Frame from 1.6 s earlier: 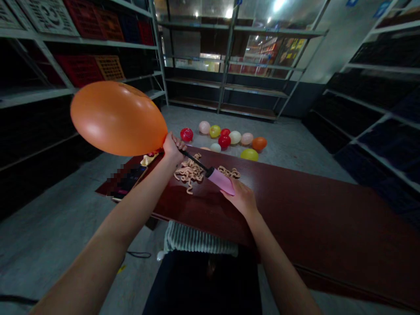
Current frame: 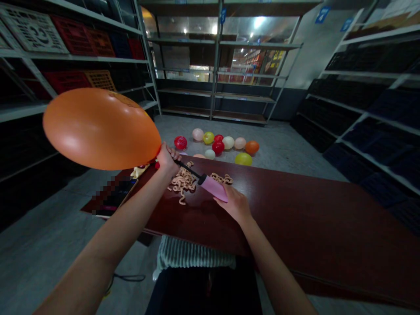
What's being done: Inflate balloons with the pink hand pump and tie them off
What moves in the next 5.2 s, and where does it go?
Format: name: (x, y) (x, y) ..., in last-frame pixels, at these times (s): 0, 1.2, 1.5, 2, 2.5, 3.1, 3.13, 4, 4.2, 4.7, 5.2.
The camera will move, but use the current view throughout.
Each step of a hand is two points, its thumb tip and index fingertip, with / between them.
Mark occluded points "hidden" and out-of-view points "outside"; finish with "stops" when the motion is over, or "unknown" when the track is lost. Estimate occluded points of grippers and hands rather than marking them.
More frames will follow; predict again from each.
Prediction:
orange balloon: (102, 129) (153, 120) (115, 127) (90, 123) (102, 113) (136, 142) (135, 142) (99, 122) (107, 124) (155, 126) (126, 136)
pink hand pump: (213, 187) (219, 183) (215, 185) (216, 188) (221, 184) (216, 183) (215, 184) (213, 187) (217, 185) (220, 184) (215, 187)
left hand: (168, 142)/(168, 152) (198, 142)/(200, 157) (177, 139)/(179, 154) (158, 133)/(161, 146) (186, 126)/(190, 144) (189, 145)/(194, 158) (188, 146)/(193, 157) (160, 138)/(162, 147) (167, 135)/(170, 145) (198, 149)/(201, 160) (178, 149)/(180, 159)

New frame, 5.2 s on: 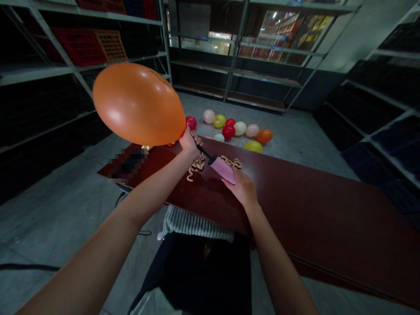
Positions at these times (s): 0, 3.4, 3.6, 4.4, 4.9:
orange balloon: (138, 104) (245, 130) (232, 127) (239, 124) (263, 130)
pink hand pump: (222, 169) (232, 179) stops
left hand: (190, 126)/(191, 136) (218, 156)/(218, 159) (220, 156)/(220, 160) (229, 150)/(227, 158) (224, 156)/(224, 158)
right hand: (224, 178)/(230, 167) (226, 158)/(223, 155) (227, 157)/(225, 159) (230, 154)/(225, 155) (240, 150)/(236, 149)

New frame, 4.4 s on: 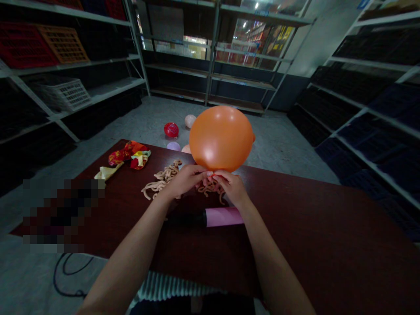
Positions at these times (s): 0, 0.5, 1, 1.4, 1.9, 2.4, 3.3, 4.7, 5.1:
orange balloon: (221, 138) (250, 143) (249, 143) (249, 143) (248, 143) (248, 143) (235, 141) (214, 136) (226, 102)
short beige string: hidden hidden (211, 173) (201, 163) (208, 176) (206, 173) (209, 160) hidden hidden
left hand: (212, 174)/(210, 183) (208, 178)/(208, 180) (211, 174)/(215, 175) (209, 164)/(211, 171) (213, 172)/(212, 176) (208, 165)/(203, 171) (211, 163)/(207, 153) (227, 163)/(234, 164) (226, 128)/(228, 132)
right hand: (215, 175)/(209, 176) (226, 169)/(221, 167) (226, 168)/(222, 167) (225, 168)/(221, 167) (225, 169)/(221, 168) (225, 169)/(221, 168) (222, 168)/(218, 168) (233, 154)/(219, 146) (238, 125)/(234, 131)

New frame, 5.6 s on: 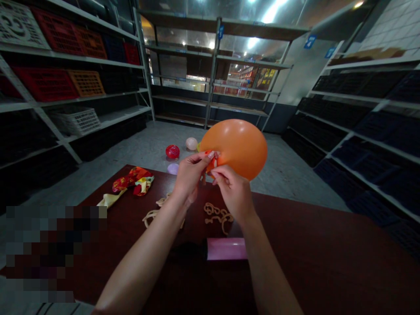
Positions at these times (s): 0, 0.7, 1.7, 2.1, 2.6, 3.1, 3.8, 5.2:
orange balloon: (234, 149) (254, 142) (231, 145) (239, 140) (236, 137) (232, 138) (258, 116) (238, 140)
short beige string: (215, 160) (223, 161) (238, 186) (245, 180) (243, 183) (244, 188) (231, 192) (240, 180)
left hand: (215, 153)/(217, 157) (222, 158)/(223, 157) (231, 179)/(236, 175) (236, 178)/(242, 170) (234, 176)/(240, 173) (237, 181)/(233, 178) (231, 183)/(222, 182) (240, 170)/(230, 172)
right hand: (214, 173)/(210, 175) (217, 171)/(215, 173) (233, 173)/(232, 178) (247, 165)/(244, 178) (243, 163)/(240, 180) (240, 168)/(240, 176) (236, 176)/(234, 179) (224, 178)/(227, 184)

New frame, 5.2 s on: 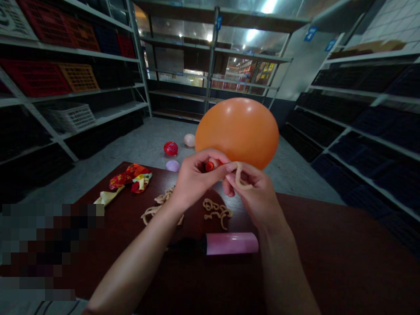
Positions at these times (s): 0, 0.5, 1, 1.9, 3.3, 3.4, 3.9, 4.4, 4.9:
orange balloon: (237, 134) (235, 137) (237, 129) (237, 120) (240, 126) (241, 125) (229, 140) (249, 135) (278, 110)
short beige string: (239, 176) (234, 156) (244, 155) (237, 155) (233, 163) (232, 163) (235, 160) (228, 166) (215, 161)
left hand: (239, 166)/(229, 168) (230, 157)/(226, 160) (234, 166)/(240, 159) (226, 160)/(226, 165) (224, 168)/(229, 163) (225, 168)/(229, 165) (227, 165)/(231, 165) (226, 154)/(223, 162) (211, 141)/(216, 155)
right hand: (223, 174)/(226, 180) (231, 166)/(228, 170) (238, 166)/(235, 162) (231, 168)/(225, 166) (234, 166)/(230, 164) (234, 167)/(229, 164) (235, 167)/(231, 163) (229, 169)/(227, 169) (225, 173)/(221, 179)

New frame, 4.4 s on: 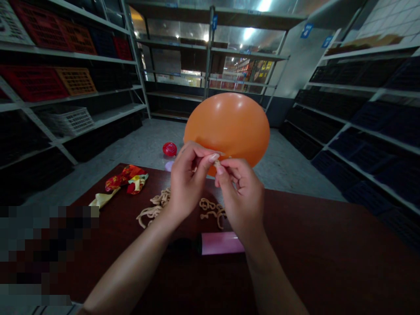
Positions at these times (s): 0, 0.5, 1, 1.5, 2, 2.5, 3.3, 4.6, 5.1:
orange balloon: (227, 129) hidden (244, 115) hidden hidden (264, 87) (217, 182) stops
pink hand pump: (218, 243) (218, 243) (218, 243) (218, 243) (218, 243) (218, 243) (213, 243) (214, 234) (209, 233)
short beige string: (217, 164) (204, 159) (218, 160) (197, 159) (205, 158) (221, 126) hidden hidden hidden
pale yellow uninflated balloon: (102, 199) (102, 199) (102, 199) (102, 199) (102, 199) (102, 199) (88, 210) (187, 217) (194, 219)
left hand: (214, 152)/(212, 160) (198, 139)/(205, 153) (217, 151)/(219, 156) (188, 135)/(204, 144) (196, 141)/(202, 151) (232, 151)/(232, 137) (133, 201)/(136, 191) (195, 204)/(188, 205) (160, 193)/(164, 197)
right hand: (218, 167)/(216, 167) (214, 171)/(211, 177) (219, 165)/(217, 167) (208, 172)/(203, 175) (217, 169)/(212, 170) (303, 154)/(288, 150) (219, 256)/(214, 231) (216, 221)/(202, 222) (213, 219)/(202, 216)

